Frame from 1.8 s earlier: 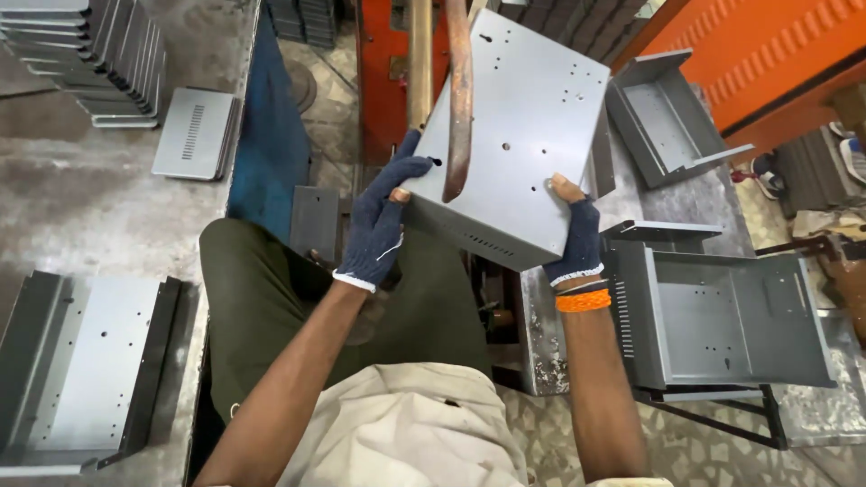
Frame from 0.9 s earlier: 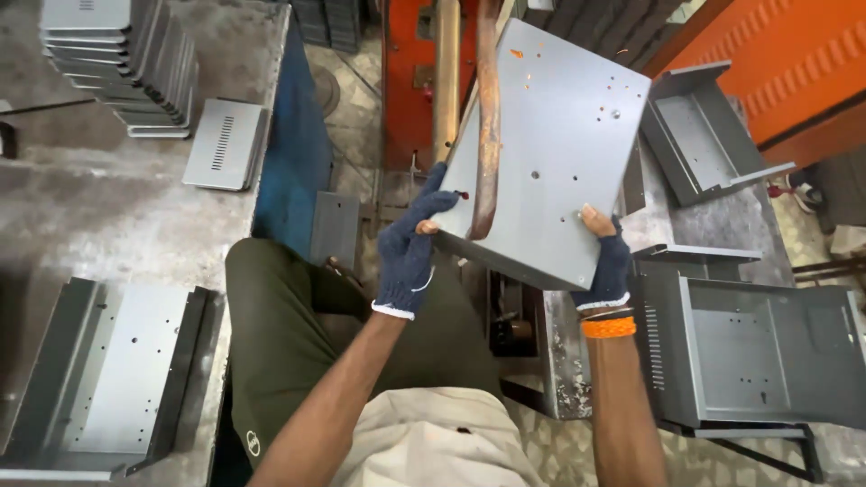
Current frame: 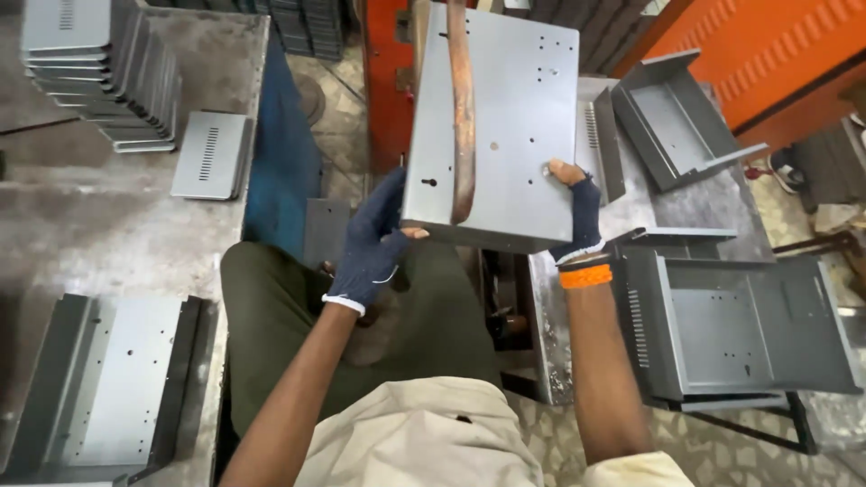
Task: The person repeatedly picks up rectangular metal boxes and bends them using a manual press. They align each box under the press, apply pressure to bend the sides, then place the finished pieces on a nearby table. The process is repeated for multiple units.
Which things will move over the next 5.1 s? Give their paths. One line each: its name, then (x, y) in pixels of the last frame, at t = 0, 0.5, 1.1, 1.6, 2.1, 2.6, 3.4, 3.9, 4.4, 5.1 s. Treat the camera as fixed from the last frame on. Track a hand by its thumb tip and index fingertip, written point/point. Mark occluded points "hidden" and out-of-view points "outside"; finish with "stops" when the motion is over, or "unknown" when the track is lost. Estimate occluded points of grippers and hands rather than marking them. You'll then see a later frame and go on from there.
grey metal box with vented end: (494, 129) (449, 123) (494, 135) (476, 218) (550, 190) (543, 177) (528, 184) (426, 298) (352, 193) (348, 162)
left hand: (421, 235)/(395, 172) (378, 226)/(359, 178) (427, 215)/(378, 170) (453, 202)/(435, 154) (458, 232)/(437, 166) (451, 232)/(433, 171) (409, 194)/(434, 170) (342, 255)/(352, 256) (417, 198)/(399, 206) (419, 152)/(394, 154)
right hand: (555, 169)/(547, 158) (515, 171)/(508, 165) (551, 197)/(536, 183) (490, 160)/(508, 181) (498, 171)/(512, 174) (498, 171)/(506, 172) (494, 165)/(501, 169) (516, 265)/(522, 303) (475, 241)/(491, 186) (457, 223)/(476, 172)

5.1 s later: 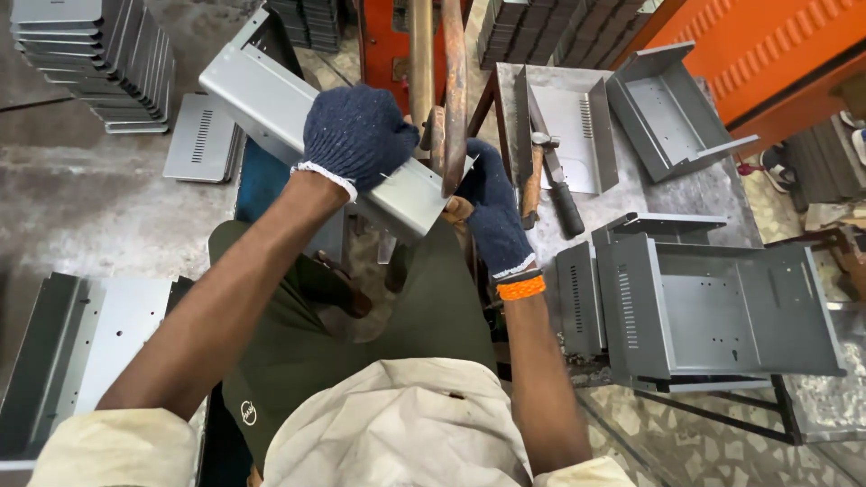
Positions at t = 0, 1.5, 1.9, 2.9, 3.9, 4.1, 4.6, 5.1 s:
grey metal box with vented end: (332, 138) (347, 128) (368, 240) (769, 279) (769, 235) (776, 245) stops
stack of grey vented metal boxes: (701, 304) (701, 304) (701, 304) (701, 304) (635, 262) (630, 268) (671, 265) (671, 265)
left hand: (405, 129)/(379, 131) (419, 128)/(407, 124) (437, 213)/(413, 237) (601, 256)/(564, 258) (642, 245)/(615, 257) (636, 258)/(612, 264) (515, 237)/(514, 234) (218, 243)/(198, 234)
right hand: (443, 201)/(462, 150) (497, 159)/(472, 147) (520, 187)/(517, 186) (818, 341)/(809, 345) (606, 311)/(654, 327) (606, 316)/(624, 327) (522, 258)/(512, 267) (367, 232)/(365, 226)

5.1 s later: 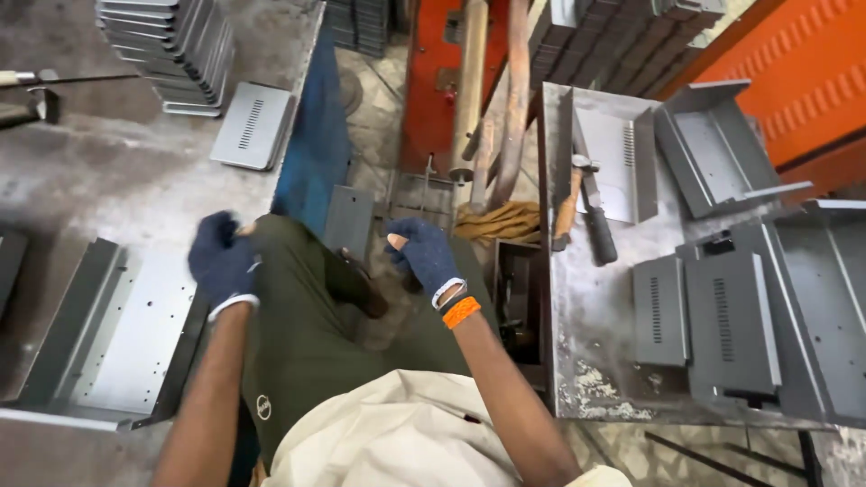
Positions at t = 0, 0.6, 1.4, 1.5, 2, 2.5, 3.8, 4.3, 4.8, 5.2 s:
grey perforated metal tray: (115, 335) (17, 255) (317, 95) (319, 109) (343, 117) (343, 100) (722, 153) (569, 182) (567, 191) (570, 192)
small vented metal end panel: (252, 126) (252, 126) (254, 111) (254, 112) (256, 139) (242, 115) (377, 227) (403, 221) (443, 222) (447, 202)
left hand: (252, 232)/(234, 221) (200, 261)/(188, 251) (278, 141)/(214, 109) (272, 145)/(215, 109) (229, 127)/(213, 124) (240, 133)/(225, 132) (363, 236)/(359, 219) (414, 240)/(418, 234) (432, 211)/(443, 230) (451, 204)/(451, 198)
right hand: (393, 238)/(392, 231) (234, 272)/(230, 202) (364, 201)/(400, 194) (369, 205)/(402, 192) (380, 217)/(413, 199) (369, 201)/(419, 187) (711, 204)/(695, 198) (562, 225)/(560, 227) (539, 242)/(546, 240) (536, 241)/(541, 231)

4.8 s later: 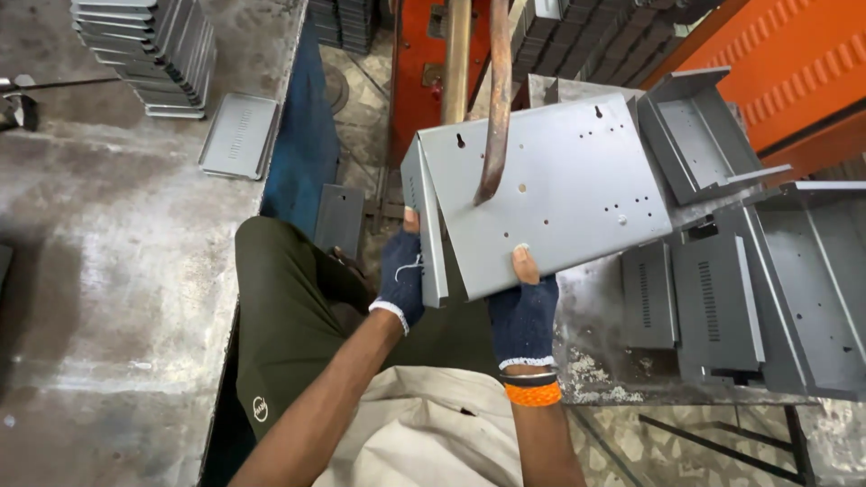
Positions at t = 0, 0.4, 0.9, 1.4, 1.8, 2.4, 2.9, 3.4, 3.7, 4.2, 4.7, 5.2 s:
grey perforated metal tray: (541, 189) (536, 187) (539, 139) (539, 133) (540, 137) (548, 136) (507, 155) (525, 144) (535, 137) (546, 135) (548, 126) (537, 123)
small vented metal end panel: (422, 223) (425, 203) (431, 167) (436, 152) (435, 152) (439, 156) (420, 215) (496, 238) (499, 235) (504, 237) (507, 231) (530, 235)
left hand: (410, 212)/(423, 232) (428, 205)/(429, 199) (472, 252)/(414, 157) (468, 231)/(416, 140) (472, 229)/(419, 137) (472, 240)/(420, 147) (392, 178)/(367, 154) (431, 180)/(450, 163) (442, 170)/(460, 157) (442, 178)/(458, 167) (452, 174)/(468, 159) (483, 216)/(471, 171)
right hand: (517, 242)/(525, 238) (513, 241)/(519, 230) (527, 186)/(529, 187) (527, 166)/(544, 177) (526, 173)/(543, 178) (528, 180)/(538, 187) (512, 187)/(544, 177) (577, 186)/(568, 173) (582, 187)/(575, 176) (590, 195)/(585, 184) (588, 184)/(591, 170) (599, 162)/(590, 160)

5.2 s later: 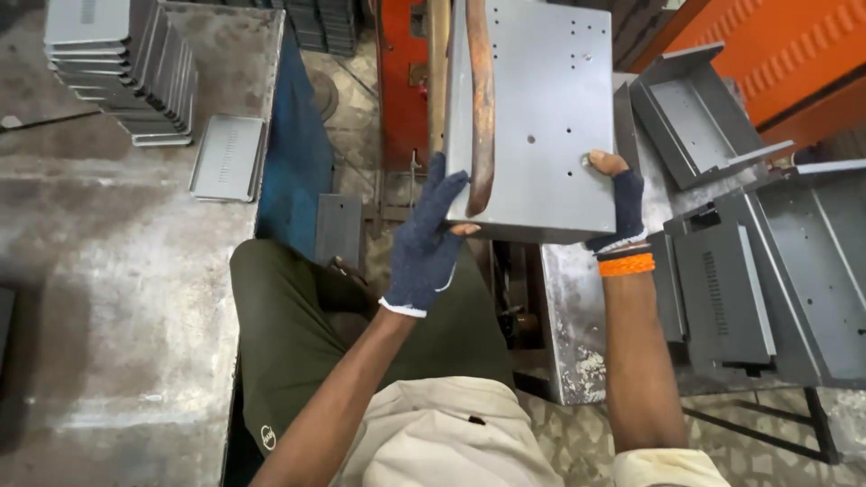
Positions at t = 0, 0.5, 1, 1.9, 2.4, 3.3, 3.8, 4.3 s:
grey perforated metal tray: (530, 119) (501, 111) (458, 110) (488, 177) (501, 181) (468, 188) (466, 239) (457, 234)
small vented metal end panel: (530, 234) (494, 227) (438, 221) (435, 234) (431, 250) (418, 263) (420, 288) (424, 277)
ball-peen hammer: hidden hidden (568, 173) (568, 173) (568, 173) (609, 217) outside outside
left hand: (480, 220)/(464, 176) (434, 225)/(411, 172) (376, 209)/(359, 170) (433, 184)/(413, 165) (444, 232)/(415, 200) (415, 234)/(394, 205) (423, 228)/(407, 237) (399, 252)/(402, 277)
right hand: (597, 154)/(589, 151) (567, 163)/(560, 149) (526, 167)/(510, 164) (531, 202)/(538, 180) (526, 222)/(513, 215) (580, 224)/(565, 219) (498, 295)/(509, 300) (511, 295)/(508, 312)

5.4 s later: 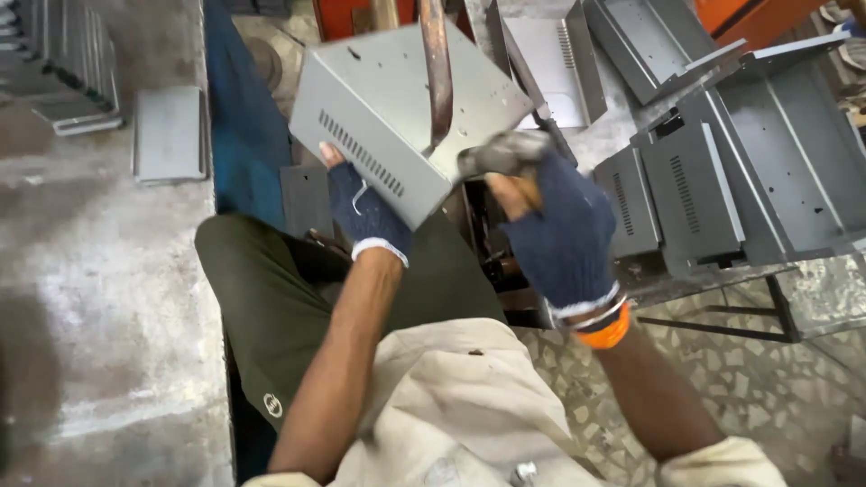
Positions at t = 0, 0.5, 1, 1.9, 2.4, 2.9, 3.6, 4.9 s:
grey perforated metal tray: (409, 115) (411, 116) (421, 117) (445, 179) (493, 139) (514, 118) (520, 126) (497, 94)
small vented metal end panel: (363, 146) (365, 150) (370, 162) (379, 185) (405, 144) (406, 146) (407, 155) (389, 139)
ball-peen hammer: (509, 169) (500, 201) (508, 220) (529, 207) (537, 202) stops
left hand: (324, 143)/(367, 147) (334, 146)/(375, 149) (343, 165)/(372, 161) (360, 151)/(365, 169) (426, 136)/(389, 74) (428, 155)/(399, 84) (426, 166)/(404, 100) (406, 127)/(383, 86)
right hand: (498, 179)/(513, 166) (490, 203)/(510, 216) (488, 216)/(489, 240) (539, 127)/(542, 122) (472, 93)/(486, 112) (483, 71)/(504, 110) (484, 83)/(504, 116) (462, 64)/(476, 77)

